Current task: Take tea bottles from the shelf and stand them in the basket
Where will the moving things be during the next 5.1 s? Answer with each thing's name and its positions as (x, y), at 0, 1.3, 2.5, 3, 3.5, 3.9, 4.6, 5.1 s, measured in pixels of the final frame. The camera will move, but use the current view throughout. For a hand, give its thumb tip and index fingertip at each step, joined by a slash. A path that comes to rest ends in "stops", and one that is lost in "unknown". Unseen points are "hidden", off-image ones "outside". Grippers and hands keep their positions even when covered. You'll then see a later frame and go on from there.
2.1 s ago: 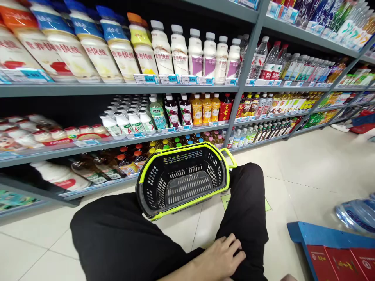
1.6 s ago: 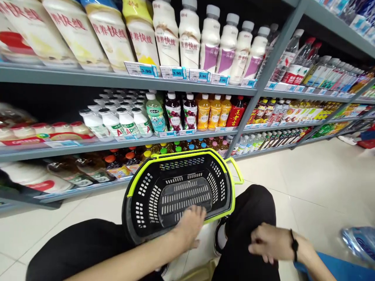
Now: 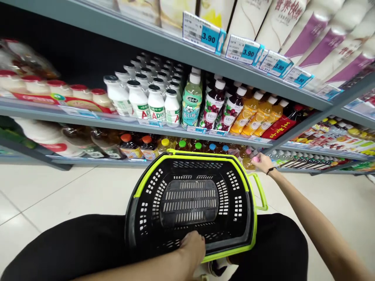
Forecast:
black basket with green handles: (190, 207) (205, 212) stops
pink-capped peach tea bottle: (248, 159) (211, 172) (205, 185) (204, 177) (197, 182) (193, 182) (199, 184) (197, 188)
left hand: (187, 274)/(201, 253) (218, 187)/(207, 161) (210, 186)/(202, 164) (196, 165)/(196, 165) (177, 150)/(190, 153) (178, 154)/(185, 155) (176, 148)/(189, 154) (186, 156)/(190, 156)
right hand: (252, 160)/(256, 159) (223, 201)/(214, 181) (209, 205)/(207, 196) (229, 182)/(204, 186) (219, 205)/(212, 181) (223, 189)/(214, 174) (222, 198)/(214, 188) (206, 221)/(216, 187)

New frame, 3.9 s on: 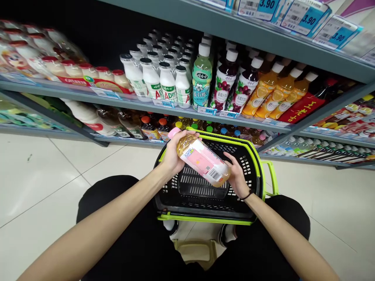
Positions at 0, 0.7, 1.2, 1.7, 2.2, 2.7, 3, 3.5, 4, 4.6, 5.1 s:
black basket with green handles: (208, 183) (208, 183) (208, 183) (208, 183) (208, 183) (208, 183) (208, 183) (215, 181) (215, 182) (216, 186) (217, 190)
pink-capped peach tea bottle: (201, 158) (206, 160) (203, 163) (205, 163) (208, 162) (215, 158) (209, 161) (202, 160) (199, 163) (197, 164) (197, 169)
left hand: (187, 131)/(194, 133) (184, 125)/(198, 132) (194, 132)/(198, 134) (192, 133)/(201, 132) (188, 130)/(199, 129) (196, 134)/(205, 130) (206, 154)/(205, 140) (204, 166)/(203, 153) (196, 168)/(196, 158) (195, 167)/(193, 158) (200, 167)/(195, 160)
right hand: (229, 167)/(222, 155) (227, 174)/(221, 167) (211, 194)/(222, 164) (216, 192)/(229, 166) (235, 172)/(222, 167) (240, 163)/(227, 159) (219, 180)/(224, 163) (207, 215)/(213, 206) (212, 223)/(213, 223) (212, 229)/(212, 231) (212, 232)/(212, 236)

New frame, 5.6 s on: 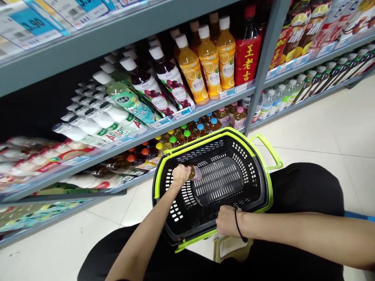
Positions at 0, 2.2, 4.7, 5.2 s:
black basket with green handles: (211, 185) (195, 211) (164, 214) (164, 214)
pink-capped peach tea bottle: (194, 173) (189, 182) stops
left hand: (195, 169)/(189, 166) (156, 193)/(154, 190) unknown
right hand: (224, 228)/(226, 231) (243, 151)/(252, 143) unknown

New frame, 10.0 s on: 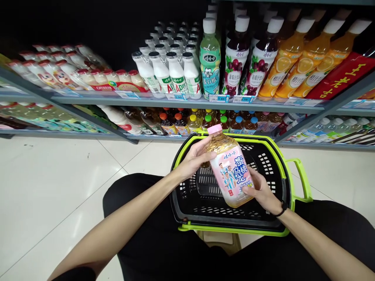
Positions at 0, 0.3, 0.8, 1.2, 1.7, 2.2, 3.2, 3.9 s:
pink-capped peach tea bottle: (230, 168) (233, 167) (243, 172) (250, 177) (254, 180) (232, 176) (219, 163) (219, 163)
left hand: (217, 155)/(223, 137) (218, 156)/(221, 134) (224, 176)/(228, 142) (224, 179)/(230, 143) (227, 181)/(235, 148) (211, 176)/(211, 155) (226, 159)/(220, 162) (223, 160)/(216, 158)
right hand: (242, 189)/(237, 172) (249, 178)/(238, 173) unknown

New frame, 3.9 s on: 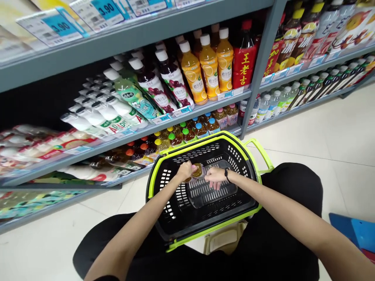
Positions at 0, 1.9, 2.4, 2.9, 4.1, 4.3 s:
pink-capped peach tea bottle: (197, 172) (190, 168) stops
pink-capped peach tea bottle: (232, 115) hidden (235, 120) hidden (183, 169) (186, 169)
left hand: (198, 167)/(192, 168) (179, 198)/(184, 192) (178, 193)/(181, 189) (183, 192)/(183, 192) (177, 172)/(178, 158) (181, 171)/(180, 157)

